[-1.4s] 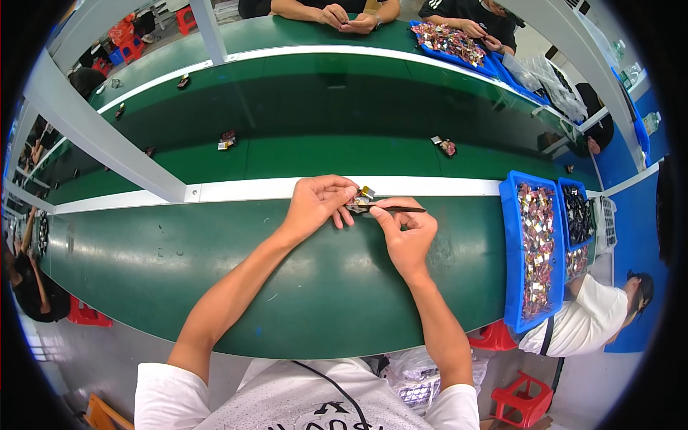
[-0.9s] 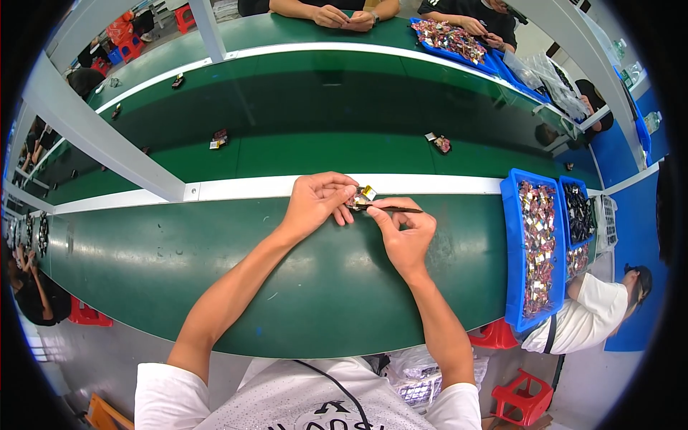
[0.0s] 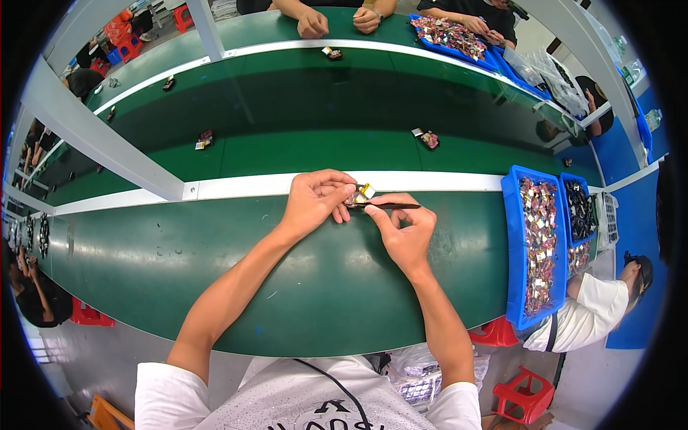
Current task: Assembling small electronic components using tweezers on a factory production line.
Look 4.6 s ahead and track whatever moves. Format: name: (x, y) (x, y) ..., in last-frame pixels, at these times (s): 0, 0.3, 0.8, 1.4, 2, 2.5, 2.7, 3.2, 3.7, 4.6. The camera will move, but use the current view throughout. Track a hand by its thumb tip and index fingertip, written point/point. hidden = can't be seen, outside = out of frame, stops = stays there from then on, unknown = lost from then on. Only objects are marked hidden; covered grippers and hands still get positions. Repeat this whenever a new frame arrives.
black tweezers: (388, 205) (386, 211) (385, 213) (380, 214) (385, 210) (379, 204) (375, 206) (374, 206) (387, 196) (392, 197)
small black electronic module with battery: (359, 197) (359, 197) (361, 198) (358, 199) (352, 188) (289, 150) (263, 134) stops
small black electronic module with battery: (429, 139) (429, 139) (429, 139) (429, 139) (429, 139) (429, 139) (404, 140) (400, 142) (355, 195) (348, 198)
left hand: (351, 187)/(354, 185) (351, 188)/(354, 185) (353, 194)/(357, 187) (355, 195)/(353, 190) (342, 182)/(341, 176) (332, 121)/(326, 118) (377, 137)/(367, 140) (375, 132)/(366, 134) (341, 176)/(340, 177) (347, 186)/(349, 181)

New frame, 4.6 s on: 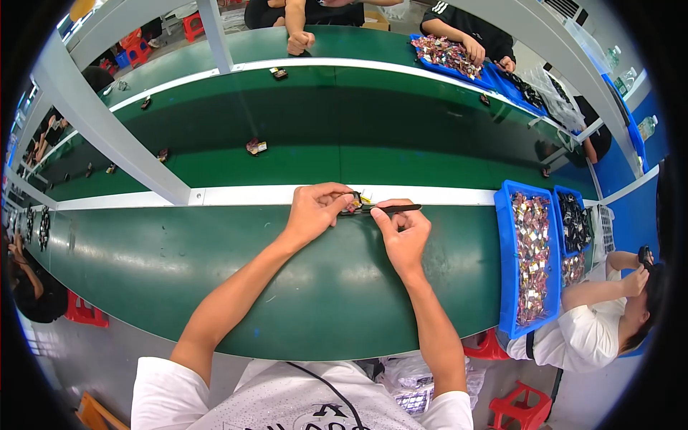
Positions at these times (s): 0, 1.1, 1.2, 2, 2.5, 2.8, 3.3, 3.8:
black tweezers: (391, 209) (394, 208) (396, 206) (388, 218) (389, 218) (388, 218) (382, 219) (379, 226)
right hand: (376, 210)/(380, 206) (378, 210)/(379, 206) (380, 209)/(381, 204) (371, 216)/(374, 215) (371, 216)/(375, 218) (370, 216)/(374, 215) (367, 217)/(372, 215) (365, 219)/(366, 219)

